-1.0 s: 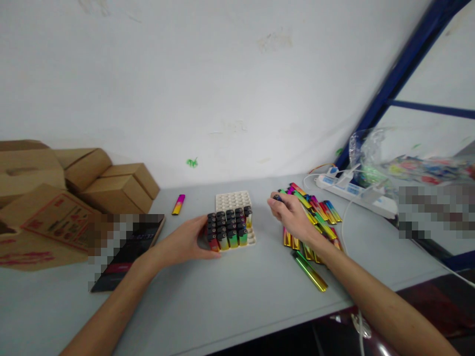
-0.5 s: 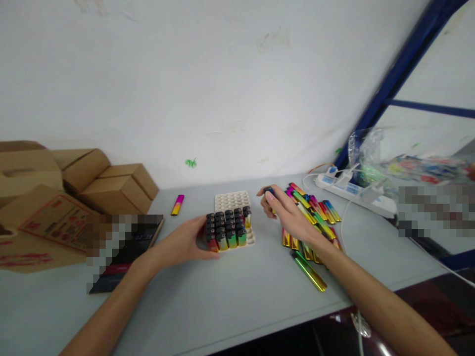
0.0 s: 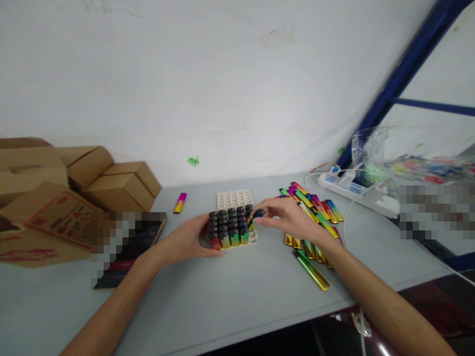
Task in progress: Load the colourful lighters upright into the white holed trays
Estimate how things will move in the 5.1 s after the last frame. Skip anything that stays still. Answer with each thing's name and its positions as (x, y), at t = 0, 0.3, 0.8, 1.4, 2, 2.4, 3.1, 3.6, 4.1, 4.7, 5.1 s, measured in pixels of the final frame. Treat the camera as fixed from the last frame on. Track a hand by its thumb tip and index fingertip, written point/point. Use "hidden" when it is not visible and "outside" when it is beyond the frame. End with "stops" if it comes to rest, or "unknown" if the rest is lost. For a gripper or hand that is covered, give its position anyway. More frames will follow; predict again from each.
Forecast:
magenta and gold lighter: (289, 237) (289, 237) (289, 237) (289, 237) (289, 237) (288, 231) (269, 228) (266, 214) (272, 201) (283, 199) (282, 196)
right hand: (254, 222)/(254, 220) (253, 223)/(254, 215) (254, 223)/(254, 218) (255, 226)/(256, 218) (264, 209)/(262, 204) (282, 236)/(277, 213) (260, 233)/(265, 208) (268, 216)/(263, 212) (262, 203)/(268, 206) (269, 194)/(282, 209) (268, 191)/(277, 204)

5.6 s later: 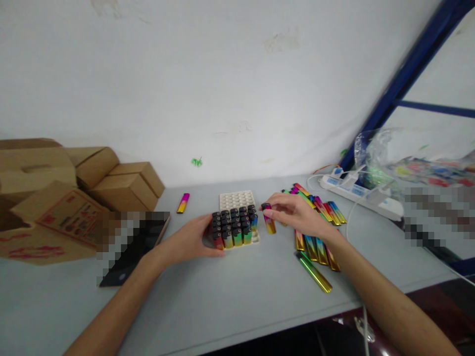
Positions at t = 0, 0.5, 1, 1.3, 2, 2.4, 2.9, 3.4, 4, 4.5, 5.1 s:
magenta and gold lighter: (269, 219) (257, 227) (256, 229) (256, 229) (256, 229) (256, 229) (256, 229) (256, 229) hidden hidden hidden
red and gold lighter: (279, 216) (279, 216) (279, 216) (275, 214) (272, 202) (288, 196) (289, 193) (274, 224) (259, 230) (257, 232) (251, 236)
right hand: (264, 213)/(264, 219) (257, 228)/(257, 223) (268, 212)/(269, 210) (274, 215)/(270, 206) (264, 205)/(270, 207) (275, 190)/(288, 205) (277, 188)/(278, 201) (272, 224)/(273, 225) (258, 235)/(259, 222) (258, 238)/(264, 225) (262, 210)/(256, 208)

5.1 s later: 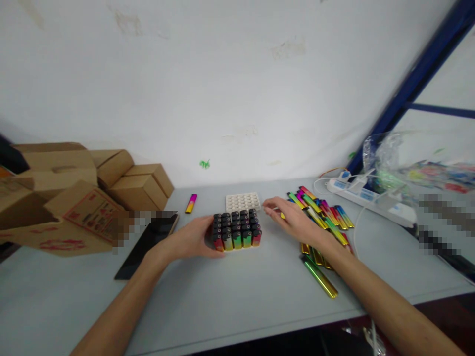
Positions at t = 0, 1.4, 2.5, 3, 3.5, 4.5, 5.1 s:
white holed tray full of lighters: (237, 236) (236, 198) stops
white holed tray: (243, 203) (247, 229) (260, 235) stops
red and gold lighter: (257, 236) (253, 198) stops
red and gold lighter: (284, 209) (284, 209) (278, 199) (293, 202) (288, 195) (249, 224) (245, 222)
left hand: (223, 254)/(225, 230) (230, 212)/(222, 204) (242, 256)/(243, 225) (243, 256)/(242, 228) (243, 255)/(240, 227) (253, 262)/(244, 236) (251, 257)/(239, 237)
right hand: (267, 211)/(262, 210) (265, 241)/(264, 245) (273, 202)/(272, 202) (280, 195)/(294, 213) (282, 191)/(278, 199) (250, 227)/(247, 224) (249, 227)/(248, 214)

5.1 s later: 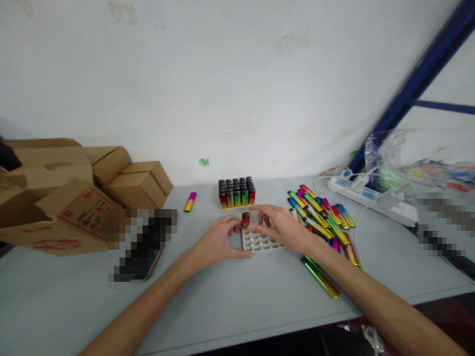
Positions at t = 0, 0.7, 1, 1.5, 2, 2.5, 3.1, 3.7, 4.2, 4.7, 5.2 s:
white holed tray: (263, 237) (255, 232) (254, 235) (254, 235) (254, 235) (254, 235) (254, 235) (254, 235) (257, 231) stops
red and gold lighter: (246, 221) (236, 218) (236, 219) (236, 219) (236, 219) (236, 219) (236, 219) (236, 219) (237, 215) stops
silver and gold lighter: (296, 218) (280, 217) (277, 208) (285, 205) (268, 208) (249, 226) (247, 227) (244, 226) (240, 223) stops
blue and gold lighter: (297, 208) (297, 208) (297, 208) (297, 208) (297, 208) (297, 208) (297, 208) (297, 208) (297, 207) (289, 201) (275, 203)
left hand: (251, 256)/(240, 235) (243, 253)/(228, 236) (243, 252)/(229, 236) (243, 252)/(227, 236) (243, 252)/(227, 236) (252, 257)/(242, 233) (254, 259)/(240, 237) (254, 258)/(236, 239) (247, 252)/(231, 235) stops
right hand: (250, 226)/(248, 212) (279, 219)/(278, 213) (272, 211)/(272, 215) (271, 202)/(288, 215) (267, 207)/(264, 214) (251, 230)/(249, 229) (248, 231)/(246, 227) (244, 232)/(250, 222) (290, 208)/(289, 202) (286, 204)/(284, 201) (270, 204)/(268, 207)

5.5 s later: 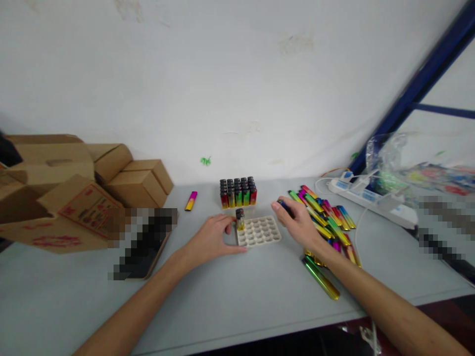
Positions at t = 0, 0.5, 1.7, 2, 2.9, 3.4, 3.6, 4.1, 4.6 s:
blue and gold lighter: (286, 209) (285, 206) (246, 228) (244, 228) stops
green and gold lighter: (297, 199) (297, 199) (297, 199) (297, 199) (293, 198) (284, 204) (283, 198) (290, 203) (284, 198)
right hand: (270, 204)/(282, 219) (270, 201)/(277, 213) (243, 237)/(246, 227) (241, 237)/(247, 229) (292, 198)/(290, 194) (277, 203)/(279, 200) (274, 198)/(274, 199) (277, 198)/(287, 213) (272, 199)/(272, 205)

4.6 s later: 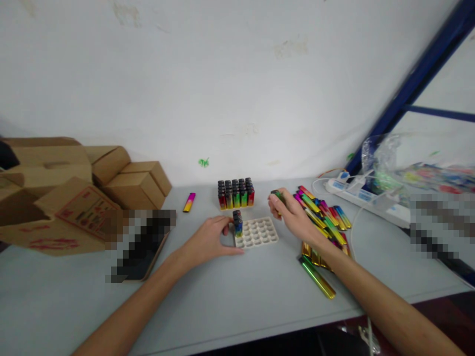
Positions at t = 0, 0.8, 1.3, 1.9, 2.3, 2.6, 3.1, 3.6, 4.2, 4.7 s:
green and gold lighter: (281, 199) (244, 230) (240, 235) stops
green and gold lighter: hidden hidden hidden hidden hidden hidden (305, 193) (285, 197) (279, 210) (277, 209)
right hand: (269, 200)/(269, 205) (243, 235)/(241, 226) (239, 240)/(238, 232) (252, 224)/(257, 220) (304, 195)/(303, 196) (300, 200)/(305, 199) (298, 191)/(302, 191) (274, 194)/(278, 205) (266, 209)/(273, 218) (263, 206)/(274, 218)

